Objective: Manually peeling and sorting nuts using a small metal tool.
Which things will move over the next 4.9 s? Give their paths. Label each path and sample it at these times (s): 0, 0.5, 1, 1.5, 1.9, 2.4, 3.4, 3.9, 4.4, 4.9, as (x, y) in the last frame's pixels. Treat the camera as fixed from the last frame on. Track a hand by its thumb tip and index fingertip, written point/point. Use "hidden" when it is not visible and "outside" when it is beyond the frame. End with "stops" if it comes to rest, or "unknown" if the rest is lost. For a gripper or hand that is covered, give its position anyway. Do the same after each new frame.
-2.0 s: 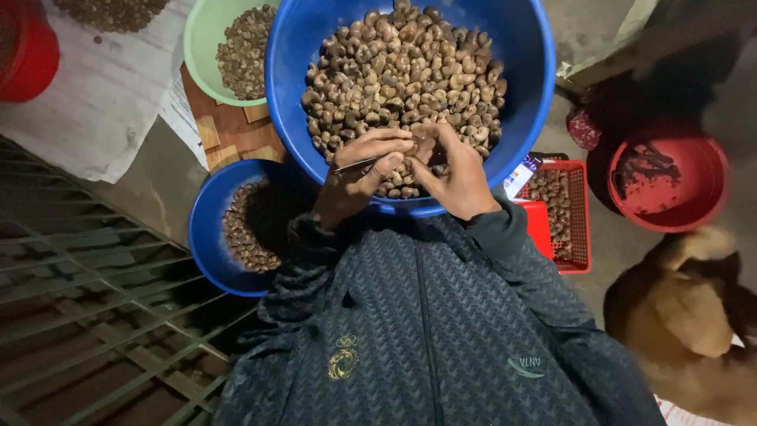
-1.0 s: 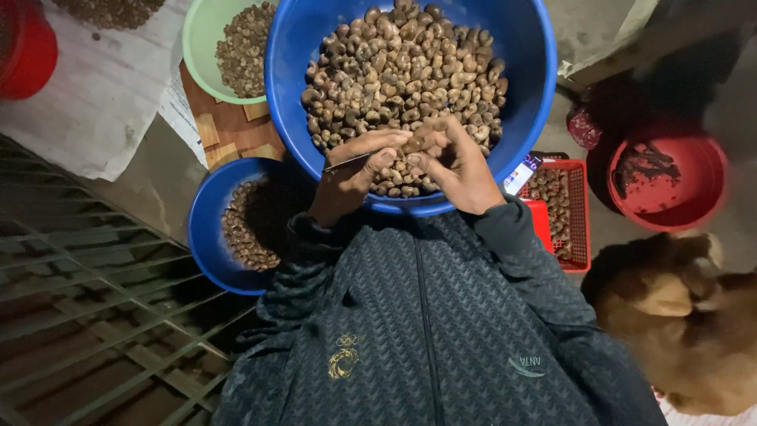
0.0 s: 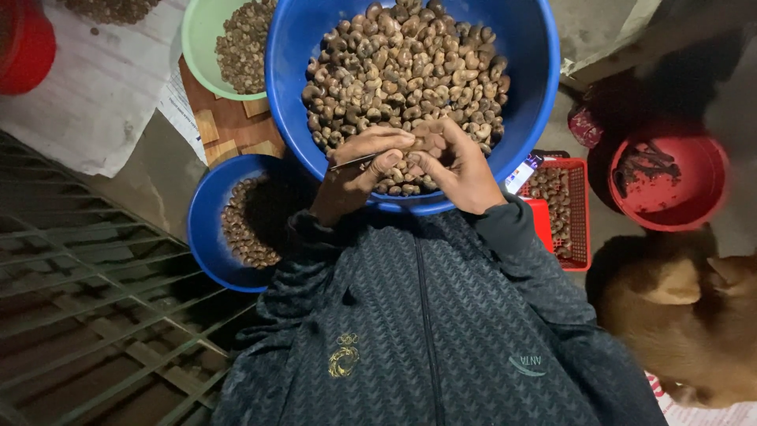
brown cashew nut: (418, 144) (420, 141) (420, 145) (419, 141) (416, 140) (418, 144) (419, 144) (417, 146) (443, 128) hidden
left hand: (399, 154)/(411, 140) (401, 155)/(413, 141) (405, 157)/(417, 143) (399, 153)/(413, 140) (392, 148)/(403, 136) (400, 154)/(412, 140) (403, 154)/(415, 142) (399, 150)/(410, 139) (393, 140)/(401, 130) (392, 142)/(400, 128)
right hand: (419, 151)/(418, 131) (418, 153)/(418, 127) (414, 155)/(416, 132) (419, 150)/(421, 132) (420, 153)/(424, 131) (414, 152)/(418, 129) (416, 151)/(418, 130) (417, 152)/(417, 130) (442, 131)/(452, 114) (581, 149)/(589, 146)

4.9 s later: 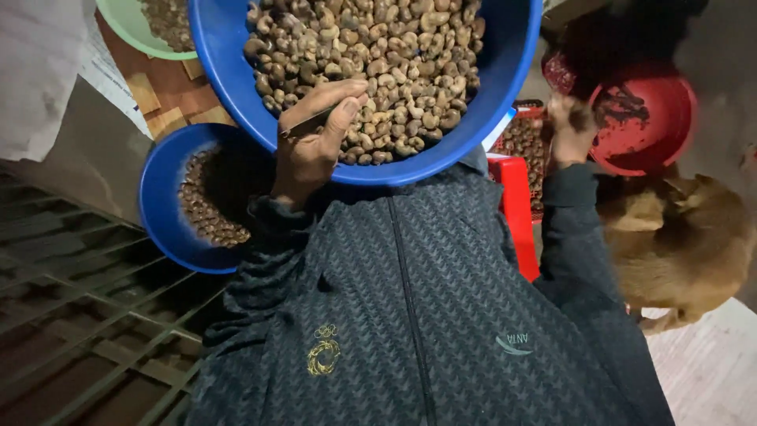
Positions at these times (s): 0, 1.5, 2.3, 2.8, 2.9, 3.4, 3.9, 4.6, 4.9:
right hand: (557, 104)/(565, 101) (427, 41)/(413, 24) (391, 90)/(384, 78) (391, 94)/(388, 67) (389, 97)/(382, 69) (388, 100)/(382, 81) stops

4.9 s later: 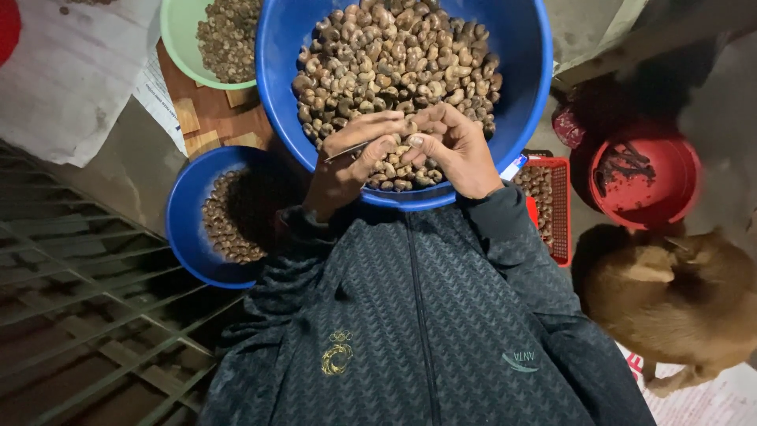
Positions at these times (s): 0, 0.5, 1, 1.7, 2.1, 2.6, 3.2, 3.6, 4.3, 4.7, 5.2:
right hand: (417, 137)/(414, 122) (413, 139)/(413, 123) (412, 140)/(411, 113) (412, 142)/(409, 119) (415, 138)/(413, 121) (416, 135)/(415, 123) (418, 131)/(412, 124) (413, 143)/(408, 136) (411, 144)/(406, 136) (412, 142)/(410, 128) (408, 148)/(401, 125)

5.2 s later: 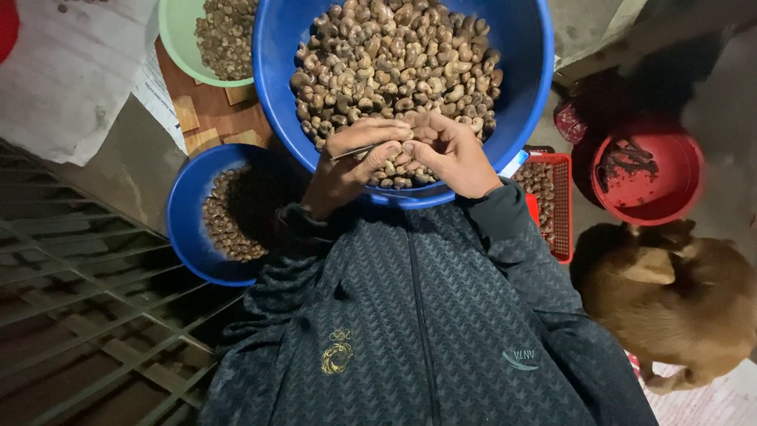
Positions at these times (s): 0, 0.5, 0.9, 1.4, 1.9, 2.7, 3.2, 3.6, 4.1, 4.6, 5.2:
left hand: (401, 148)/(406, 135) (400, 146)/(409, 133) (398, 144)/(408, 134) (400, 141)/(408, 132) (393, 138)/(405, 127) (393, 135)/(401, 126) (392, 135)/(400, 124) (396, 139)/(404, 130) (390, 134)/(401, 123) (395, 139)/(405, 130) (395, 138)/(406, 130)

